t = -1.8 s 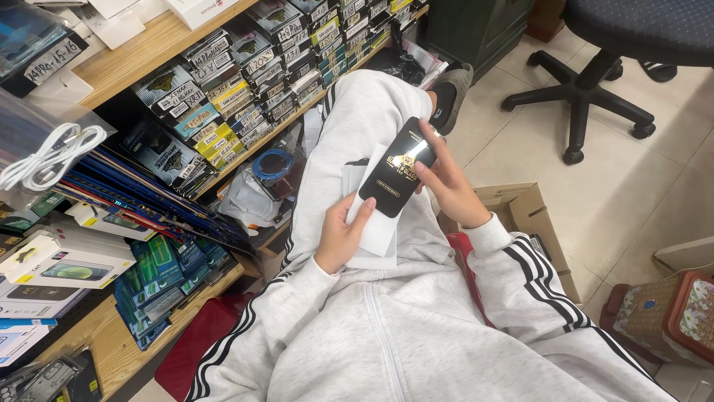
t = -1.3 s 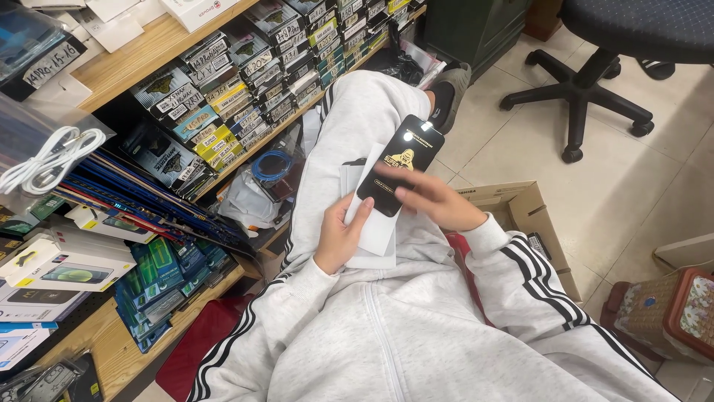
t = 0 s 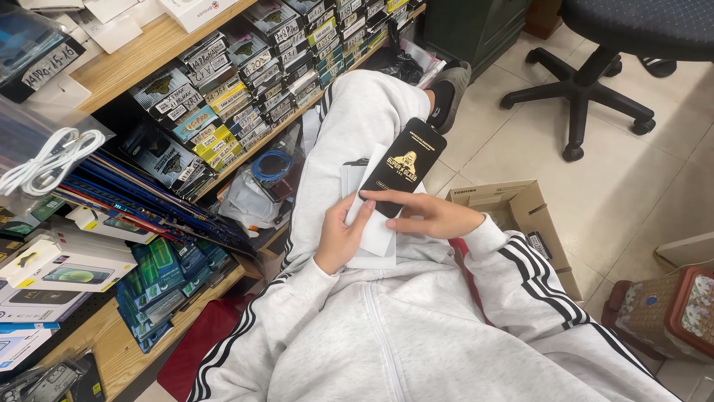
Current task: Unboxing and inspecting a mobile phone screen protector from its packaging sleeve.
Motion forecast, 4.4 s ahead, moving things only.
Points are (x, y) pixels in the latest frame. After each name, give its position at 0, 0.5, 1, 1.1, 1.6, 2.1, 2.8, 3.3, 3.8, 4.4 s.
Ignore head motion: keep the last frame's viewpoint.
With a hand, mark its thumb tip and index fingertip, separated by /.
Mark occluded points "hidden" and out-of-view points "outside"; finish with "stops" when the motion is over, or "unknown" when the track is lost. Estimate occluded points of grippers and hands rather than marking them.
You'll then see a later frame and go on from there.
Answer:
black screen protector with gold logo: (403, 168) (397, 166) (399, 165) (396, 165) (396, 163) (393, 162) (393, 162) (391, 159) (391, 160) (398, 165)
right hand: (390, 225)/(363, 195) (410, 167)/(415, 120) (401, 183)/(390, 146) (411, 166)/(416, 120) (389, 213)/(360, 188) (409, 173)/(408, 125) (410, 174)/(411, 121) (401, 230)/(374, 213) (406, 186)/(394, 144) (393, 231)/(362, 194)

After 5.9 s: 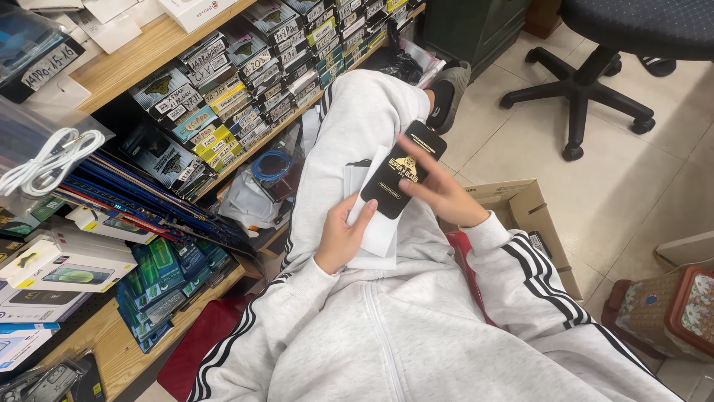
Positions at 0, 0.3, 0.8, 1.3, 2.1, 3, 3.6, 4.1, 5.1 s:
left hand: (379, 196)/(386, 198) (375, 196)/(381, 197) (376, 195)/(383, 199) (371, 194)/(379, 196) (371, 192)/(378, 190) (365, 190)/(375, 194) (370, 194)/(378, 195) stops
right hand: (402, 185)/(399, 137) (391, 227)/(363, 192) (416, 166)/(427, 118) (395, 231)/(366, 193) (391, 226)/(362, 189) (403, 233)/(373, 213) (408, 178)/(407, 124) (392, 224)/(366, 188) (389, 229)/(362, 193)

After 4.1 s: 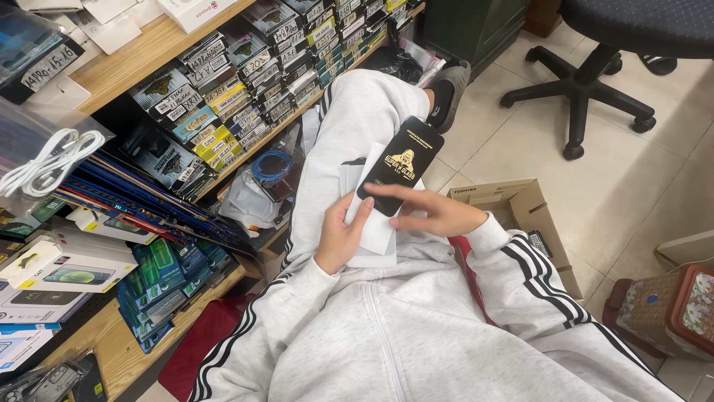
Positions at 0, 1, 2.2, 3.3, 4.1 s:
black screen protector with gold logo: (400, 166) (403, 167) (399, 179) (425, 136) (424, 136)
right hand: (392, 224)/(366, 188) (389, 229)/(362, 192) (398, 179)/(396, 166) (441, 144)/(436, 131) (441, 147)/(438, 131)

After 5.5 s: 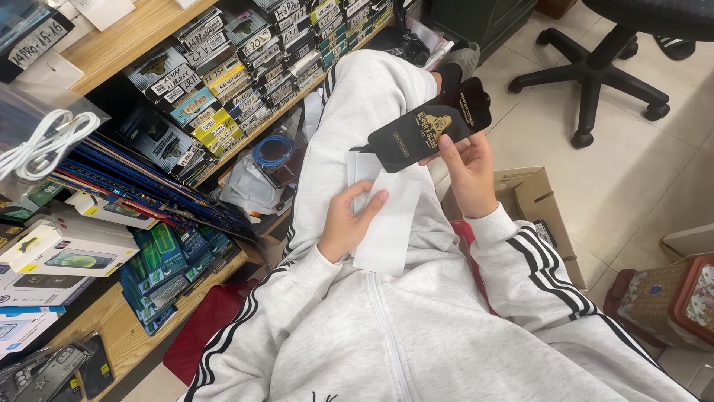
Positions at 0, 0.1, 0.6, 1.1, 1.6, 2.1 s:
black screen protector with gold logo: (428, 126) (427, 127) (422, 139) (402, 164) (408, 152) hidden
left hand: (390, 190)/(388, 193) (388, 189)/(388, 193) (381, 188)/(386, 194) (384, 186)/(391, 191) (382, 187)/(388, 189) (374, 185)/(382, 184)
right hand: (443, 138)/(442, 123) (441, 138)/(440, 122) (435, 140)/(428, 124) (407, 161)/(397, 150) (416, 155)/(432, 104) (399, 196)/(392, 168)

